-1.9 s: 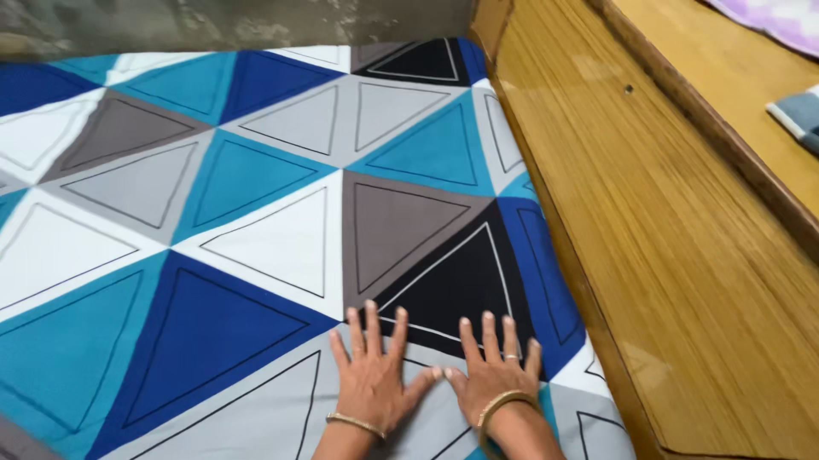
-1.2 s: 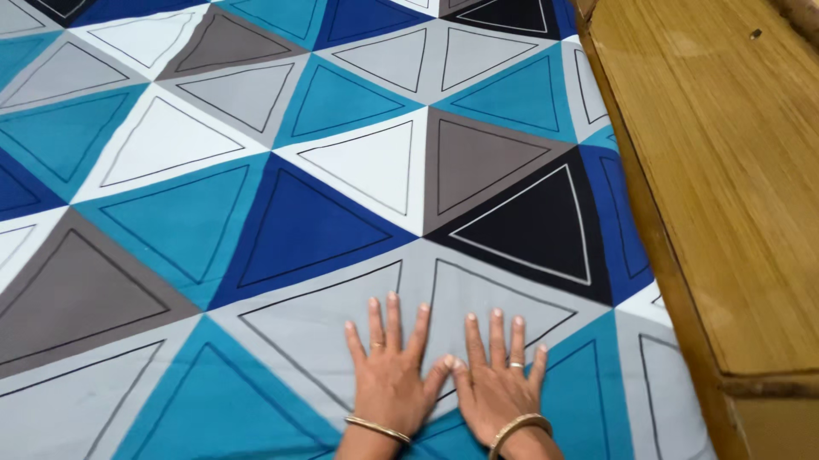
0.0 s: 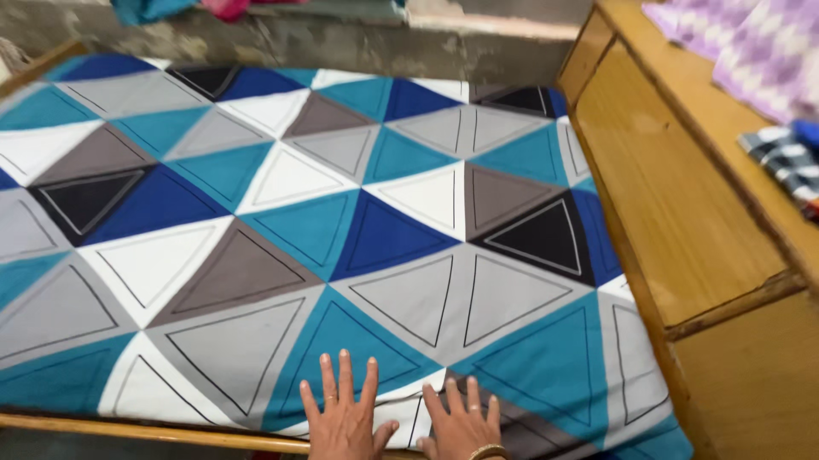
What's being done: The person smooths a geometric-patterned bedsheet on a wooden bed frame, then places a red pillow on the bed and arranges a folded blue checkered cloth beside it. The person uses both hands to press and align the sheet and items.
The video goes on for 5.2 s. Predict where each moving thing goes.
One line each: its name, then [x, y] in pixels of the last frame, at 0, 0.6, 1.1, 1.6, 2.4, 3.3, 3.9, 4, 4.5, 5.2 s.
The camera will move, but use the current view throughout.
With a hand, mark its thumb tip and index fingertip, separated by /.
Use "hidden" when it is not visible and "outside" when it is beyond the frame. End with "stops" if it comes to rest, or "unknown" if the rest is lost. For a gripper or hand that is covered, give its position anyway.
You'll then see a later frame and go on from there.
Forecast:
left hand: [396, 427]/[371, 359] [358, 291]/[305, 182] [267, 124]/outside [262, 74]/outside [270, 27]/outside outside outside outside unknown
right hand: [417, 441]/[427, 380] [388, 288]/[409, 201] [349, 128]/[391, 25] [346, 103]/[398, 1] [330, 56]/outside [262, 11]/outside outside outside unknown

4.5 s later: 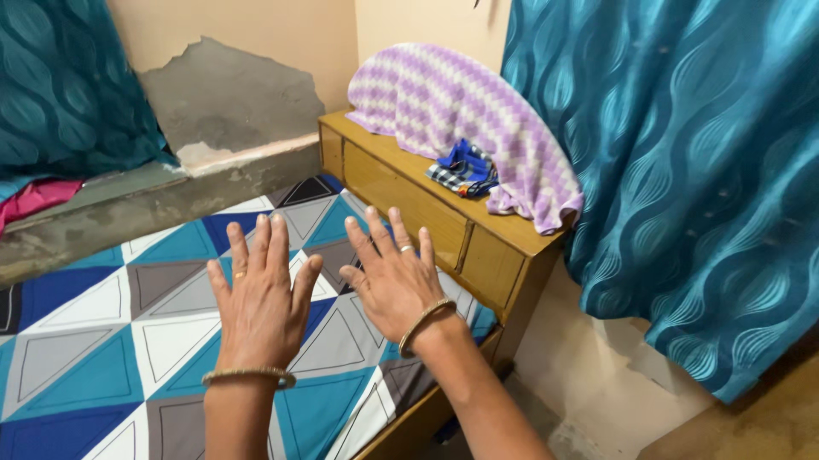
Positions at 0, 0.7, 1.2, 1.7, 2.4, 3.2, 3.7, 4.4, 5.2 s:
left hand: [317, 260]/[275, 218] [349, 286]/[309, 232] [354, 301]/[332, 236] [389, 369]/[385, 288] outside unknown
right hand: [343, 268]/[351, 218] [361, 298]/[377, 239] [364, 313]/[402, 259] [397, 397]/[453, 337] outside unknown

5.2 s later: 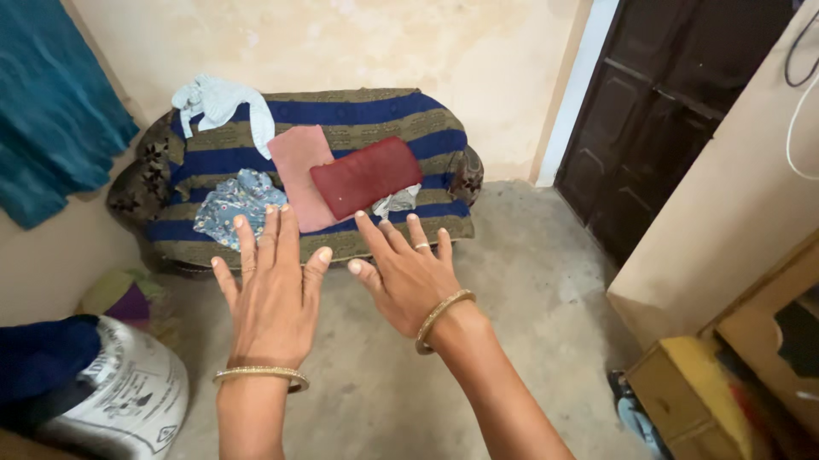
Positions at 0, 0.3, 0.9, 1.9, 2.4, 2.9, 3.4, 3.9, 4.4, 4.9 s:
left hand: [325, 252]/[283, 210] [383, 193]/[344, 157] [410, 133]/[380, 107] [395, 79]/[375, 62] [399, 44]/[380, 31] [395, 48]/[377, 36] [365, 42]/[348, 33] [348, 44]/[332, 37] [352, 40]/[336, 31] [368, 32]/[352, 23]
right hand: [357, 264]/[365, 212] [408, 200]/[412, 155] [424, 148]/[425, 114] [405, 89]/[406, 67] [411, 52]/[410, 31] [405, 60]/[402, 42] [376, 48]/[373, 31] [365, 53]/[359, 30] [366, 47]/[360, 27] [377, 37]/[370, 22]

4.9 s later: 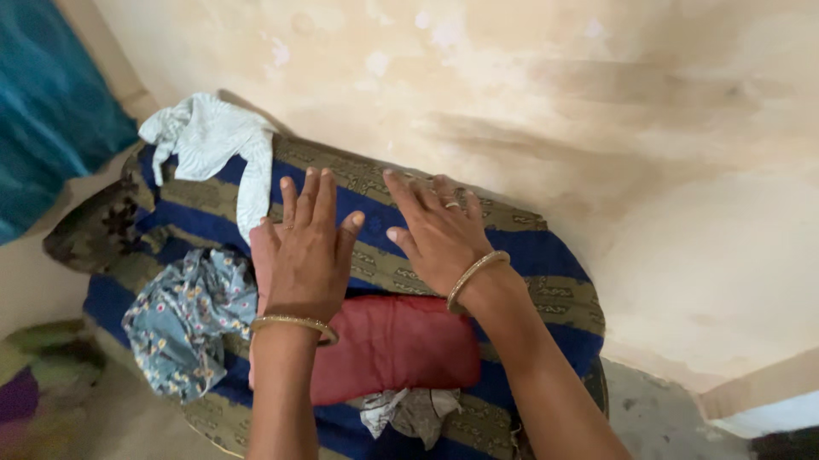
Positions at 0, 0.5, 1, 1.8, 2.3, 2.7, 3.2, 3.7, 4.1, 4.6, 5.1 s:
left hand: [359, 218]/[323, 173] [346, 205]/[313, 167] [304, 197]/[277, 169] [359, 248]/[331, 228] [377, 280]/[352, 266] [381, 285]/[358, 273] [376, 288]/[355, 277] [373, 307]/[357, 292] [369, 314]/[354, 301] [358, 331]/[329, 327] [349, 337]/[308, 343]
right hand: [392, 229]/[392, 172] [372, 219]/[372, 168] [344, 206]/[343, 165] [394, 248]/[380, 214] [410, 270]/[395, 244] [409, 273]/[395, 249] [407, 277]/[394, 254] [397, 303]/[379, 286] [387, 324]/[379, 293] [371, 339]/[369, 311] [359, 337]/[355, 322]

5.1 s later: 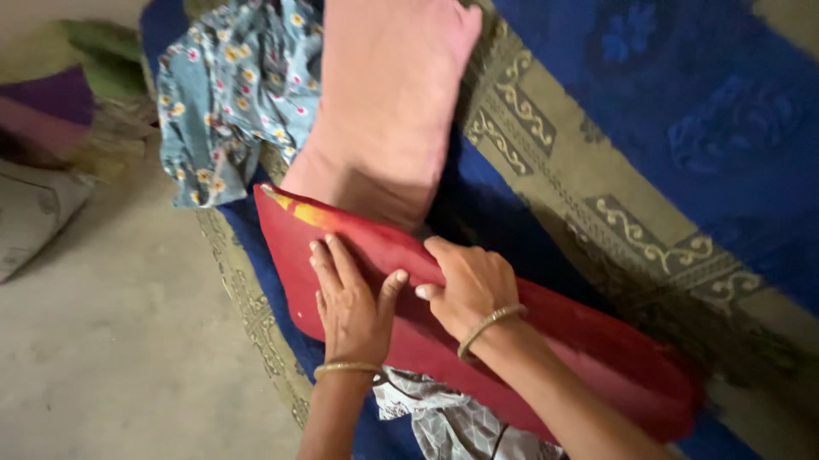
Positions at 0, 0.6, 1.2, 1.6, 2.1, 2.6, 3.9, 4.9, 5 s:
red pillow: [448, 330] [295, 169] hidden hidden hidden hidden hidden hidden hidden
left hand: [405, 272]/[326, 236] [193, 179]/[148, 200] unknown
right hand: [423, 288]/[432, 252] [310, 90]/outside unknown

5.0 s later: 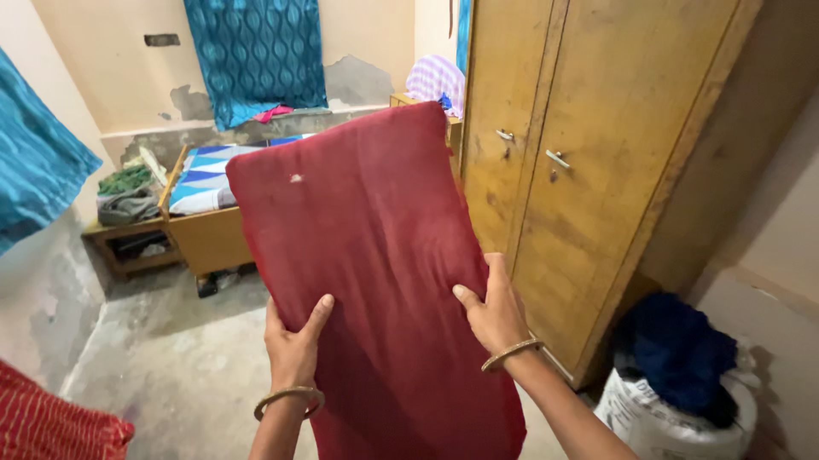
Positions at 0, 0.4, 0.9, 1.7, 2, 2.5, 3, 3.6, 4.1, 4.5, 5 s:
red pillow: [381, 291] [369, 244] [371, 185] [349, 154] [338, 141] [333, 126] [331, 111] [326, 103] [310, 99] [307, 96] [312, 86]
left hand: [328, 298]/[296, 282] [325, 245]/[297, 235] [338, 186]/[314, 185] [323, 151]/[302, 153] [311, 136]/[297, 139] [311, 120]/[298, 121] [311, 105]/[297, 105] [307, 97]/[297, 97] [292, 93]/[284, 92] [289, 91]/[281, 91] [295, 82]/[287, 82]
right hand: [457, 285]/[482, 256] [430, 240]/[450, 217] [420, 178]/[434, 161] [384, 147]/[394, 137] [368, 137]/[378, 128] [359, 122]/[368, 114] [354, 107]/[362, 102] [348, 100]/[356, 96] [332, 97]/[340, 93] [328, 94]/[335, 91] [331, 84]/[338, 80]

